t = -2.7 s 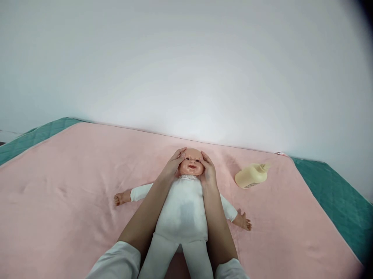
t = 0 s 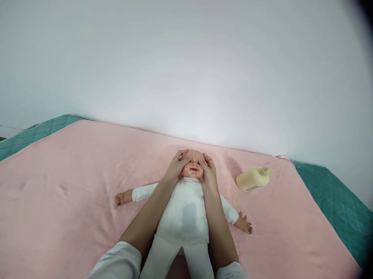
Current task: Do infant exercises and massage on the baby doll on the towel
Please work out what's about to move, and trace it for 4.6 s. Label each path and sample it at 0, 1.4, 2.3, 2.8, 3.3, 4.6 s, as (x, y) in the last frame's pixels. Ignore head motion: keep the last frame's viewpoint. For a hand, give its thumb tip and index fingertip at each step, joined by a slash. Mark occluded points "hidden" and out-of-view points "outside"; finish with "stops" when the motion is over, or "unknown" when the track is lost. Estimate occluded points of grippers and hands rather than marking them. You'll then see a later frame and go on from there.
left hand: (192, 156)/(189, 151) (193, 156)/(188, 151) (191, 155)/(189, 151) (188, 155)/(189, 150) (188, 152)/(190, 150) (196, 175)/(191, 151)
right hand: (199, 159)/(203, 154) (199, 159)/(203, 154) (201, 159)/(203, 154) (201, 159)/(203, 154) (207, 156)/(202, 152) (195, 177)/(205, 155)

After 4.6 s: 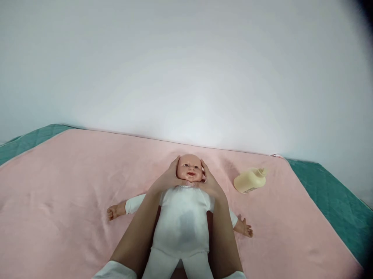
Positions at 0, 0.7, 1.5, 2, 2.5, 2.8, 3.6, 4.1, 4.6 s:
left hand: (192, 182)/(186, 156) (187, 180)/(181, 156) (190, 181)/(179, 156) (193, 181)/(179, 154) (190, 179)/(178, 157) (187, 178)/(178, 157) (193, 184)/(180, 154) (192, 182)/(179, 155) (184, 180)/(178, 158)
right hand: (191, 183)/(201, 160) (195, 182)/(203, 161) (195, 181)/(201, 160) (192, 181)/(200, 158) (196, 180)/(202, 160) (199, 180)/(203, 161) (190, 183)/(198, 158) (193, 180)/(201, 159) (200, 178)/(199, 164)

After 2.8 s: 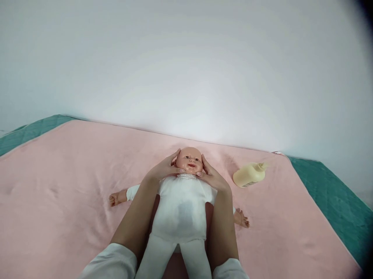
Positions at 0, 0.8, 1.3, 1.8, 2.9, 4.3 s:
left hand: (186, 169)/(178, 150) (192, 175)/(180, 146) (191, 173)/(179, 147) (183, 171)/(178, 150) (191, 172)/(182, 146) (193, 174)/(185, 147)
right hand: (197, 172)/(203, 154) (189, 174)/(198, 150) (192, 171)/(201, 152) (199, 170)/(198, 156) (191, 172)/(198, 151) (189, 172)/(198, 151)

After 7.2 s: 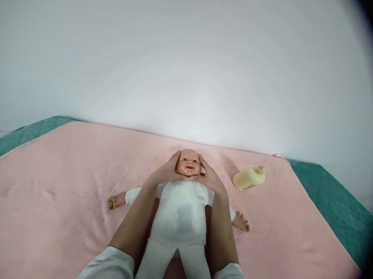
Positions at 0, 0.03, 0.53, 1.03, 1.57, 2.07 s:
left hand: (190, 178)/(187, 152) (191, 178)/(186, 152) (190, 174)/(183, 150) (181, 174)/(181, 152) stops
right hand: (189, 177)/(199, 154) (189, 177)/(199, 154) (189, 175)/(200, 153) (192, 173)/(199, 153) (196, 173)/(200, 155) (194, 180)/(201, 157)

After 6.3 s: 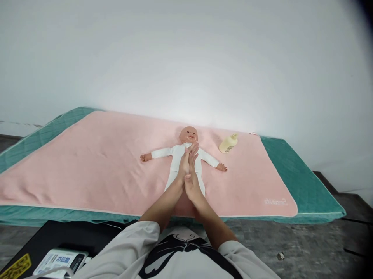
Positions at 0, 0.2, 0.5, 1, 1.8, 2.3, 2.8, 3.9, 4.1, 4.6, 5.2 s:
left hand: (202, 166)/(192, 152) (202, 159)/(198, 145) (212, 166)/(203, 149) (206, 161)/(207, 154) (182, 159)/(182, 150) (182, 160)/(181, 152) (188, 168)/(191, 158) (191, 158)/(190, 148) (185, 155)/(185, 147) (181, 155)/(182, 147) (182, 156)/(182, 148)
right hand: (186, 172)/(187, 153) (207, 161)/(194, 149) (218, 157)/(198, 146) (210, 163)/(194, 153) (184, 168)/(181, 159) (188, 158)/(190, 149) (194, 157)/(196, 150) (198, 158)/(196, 151) (198, 157)/(196, 151) (191, 170)/(183, 164) (190, 165)/(184, 160)

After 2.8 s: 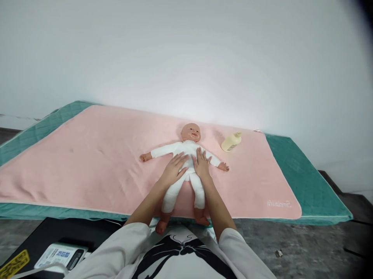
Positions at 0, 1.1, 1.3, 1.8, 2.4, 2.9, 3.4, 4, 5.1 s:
left hand: (188, 168)/(191, 157) (191, 157)/(191, 147) (185, 154)/(185, 145) (181, 154)/(182, 145) (181, 154)/(182, 146) unknown
right hand: (194, 156)/(197, 148) (198, 157)/(196, 149) (198, 156)/(196, 149) (191, 171)/(183, 164) (190, 165)/(183, 159) (189, 157)/(190, 147) (197, 156)/(197, 149) unknown

